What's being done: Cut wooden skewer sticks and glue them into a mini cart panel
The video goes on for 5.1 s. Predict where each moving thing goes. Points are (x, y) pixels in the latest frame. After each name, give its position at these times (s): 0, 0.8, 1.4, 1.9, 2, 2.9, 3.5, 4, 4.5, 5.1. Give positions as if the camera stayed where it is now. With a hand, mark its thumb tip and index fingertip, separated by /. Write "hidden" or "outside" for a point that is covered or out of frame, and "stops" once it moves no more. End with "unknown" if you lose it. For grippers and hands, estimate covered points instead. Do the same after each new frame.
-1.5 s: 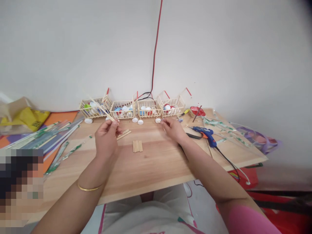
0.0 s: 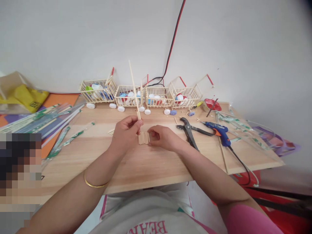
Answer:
long wooden skewer: (135, 94) (136, 93) (132, 92) (120, 86) (118, 85) (121, 87) (125, 87) (127, 88) stops
short wooden stick piece: (149, 137) (149, 137) (153, 129) (142, 136) hidden hidden hidden hidden hidden hidden
left hand: (143, 121)/(143, 124) (144, 122)/(143, 124) (142, 120)/(142, 123) (134, 116)/(135, 117) (133, 115)/(134, 116) (135, 116)/(135, 118) (137, 117)/(137, 119) stops
right hand: (150, 145)/(149, 134) (149, 146)/(149, 135) (156, 134)/(152, 125) (143, 139)/(142, 135) (141, 140)/(138, 137) (136, 145)/(132, 130) (139, 146)/(134, 129) stops

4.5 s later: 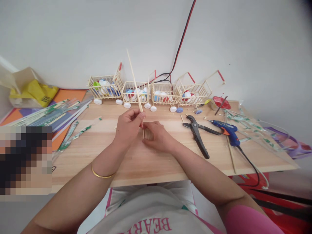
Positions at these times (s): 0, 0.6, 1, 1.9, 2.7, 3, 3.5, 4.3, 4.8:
long wooden skewer: (135, 83) (136, 83) (136, 83) (145, 102) (148, 96) (163, 98) (167, 109) stops
short wooden stick piece: hidden hidden hidden (152, 126) (153, 124) (156, 125) (162, 130) stops
left hand: (146, 114)/(145, 116) (146, 114)/(146, 116) (146, 114)/(146, 116) (153, 119)/(153, 118) (156, 122)/(155, 123) (158, 127)/(158, 128) (163, 138)/(164, 128) (164, 139)/(165, 121) (164, 138)/(166, 122)
right hand: (145, 140)/(141, 127) (146, 141)/(142, 127) (144, 144)/(142, 126) (155, 124)/(154, 115) (156, 127)/(152, 119) (161, 123)/(157, 121) (163, 124)/(166, 129) (163, 126)/(164, 130) (165, 126)/(163, 129)

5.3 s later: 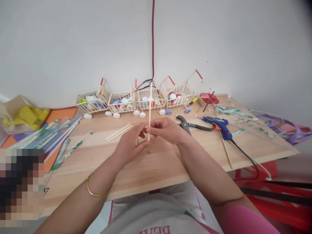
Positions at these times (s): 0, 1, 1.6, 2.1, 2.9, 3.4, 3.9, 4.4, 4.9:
long wooden skewer: (150, 111) (142, 113) (131, 111) (134, 108) (141, 111) (131, 112) (130, 111) (129, 112) (136, 112)
black cutting pliers: (188, 126) (188, 126) (188, 126) (188, 126) (188, 126) (188, 126) (188, 126) (188, 126) (182, 131)
short wooden stick piece: (149, 136) (144, 139) (139, 133) (139, 133) (143, 137) (139, 133) (138, 132) (137, 132) (136, 128)
left hand: (150, 144)/(148, 123) (146, 136)/(140, 133) (141, 132)/(141, 128) (142, 132)/(142, 129) (145, 135)/(146, 133) (141, 130)/(142, 130) stops
right hand: (148, 130)/(153, 134) (142, 134)/(145, 135) (141, 136)/(137, 129) (139, 136)/(139, 129) (142, 134)/(144, 133) (142, 138)/(137, 129) (141, 137)/(137, 130) (175, 140)/(178, 123) (187, 140)/(187, 126)

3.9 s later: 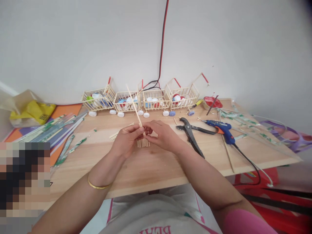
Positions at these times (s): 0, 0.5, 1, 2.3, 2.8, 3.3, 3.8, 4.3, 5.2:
long wooden skewer: (136, 110) (136, 111) (143, 112) (161, 117) (161, 117) (160, 116) (159, 120) stops
black cutting pliers: (190, 131) (190, 131) (186, 132) (157, 139) (157, 137) (159, 139) (161, 142) (160, 140) (159, 138)
left hand: (145, 129)/(146, 128) (144, 127)/(144, 129) (145, 129)/(146, 130) (141, 133)/(146, 132) (144, 134)/(148, 132) (147, 134)/(149, 136) (146, 135)/(147, 139) (146, 133)/(146, 136) (144, 130)/(147, 134)
right hand: (146, 136)/(142, 129) (179, 142)/(182, 125) (190, 142)/(190, 128) (170, 155)/(161, 138) (161, 146)/(165, 140) (162, 148)/(166, 147) (161, 148)/(165, 151) (157, 146)/(165, 151) (157, 143)/(165, 149)

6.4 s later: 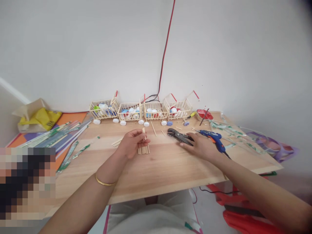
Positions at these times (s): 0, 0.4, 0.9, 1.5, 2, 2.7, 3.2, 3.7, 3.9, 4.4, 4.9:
long wooden skewer: (154, 128) (154, 128) (154, 127) (149, 126) (149, 126) (146, 127) stops
black cutting pliers: (182, 137) (179, 143) (183, 138) stops
short wooden stick piece: (144, 134) (143, 134) (143, 134) (148, 137) (148, 141) (146, 140) (146, 141) (145, 141) (146, 140) hidden hidden
left hand: (147, 135)/(145, 134) (146, 135)/(145, 133) (145, 134)/(143, 135) (150, 136)/(149, 137) (152, 139)/(151, 142) (149, 137)/(149, 139) (150, 137)/(148, 140) (148, 137)/(146, 140) (148, 137)/(147, 140) (139, 146)/(137, 146) (146, 136)/(144, 140)
right hand: (181, 143)/(186, 136) (179, 136)/(180, 131) (157, 134)/(159, 135) (155, 139)/(159, 143) (151, 143)/(154, 147) (151, 145)/(151, 144) (151, 144)/(149, 146) (149, 145)/(149, 146) (149, 144)/(150, 145) (152, 144)/(152, 145) (149, 145)/(150, 146)

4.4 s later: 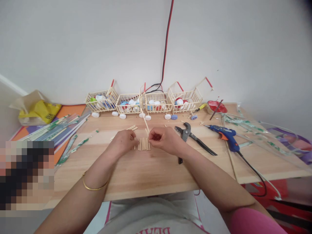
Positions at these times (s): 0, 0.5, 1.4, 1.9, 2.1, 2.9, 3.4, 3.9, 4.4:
long wooden skewer: (146, 124) (144, 124) (146, 122) (147, 121) (147, 121) (148, 120) (133, 121) (135, 119) (143, 126)
left hand: (139, 142)/(137, 142) (145, 132)/(144, 137) (135, 141)/(136, 144) (137, 148)/(138, 138) (137, 149)/(138, 140) (141, 146)/(140, 135) (141, 127)/(141, 128) (142, 130)/(141, 129) (146, 135)/(148, 136)
right hand: (152, 141)/(152, 142) (148, 142)/(149, 143) (149, 142)/(149, 143) (150, 141)/(150, 142) (150, 141)/(150, 142) (150, 141)/(150, 142) (152, 142)/(152, 138) (151, 149)/(150, 139) (148, 144)/(143, 130)

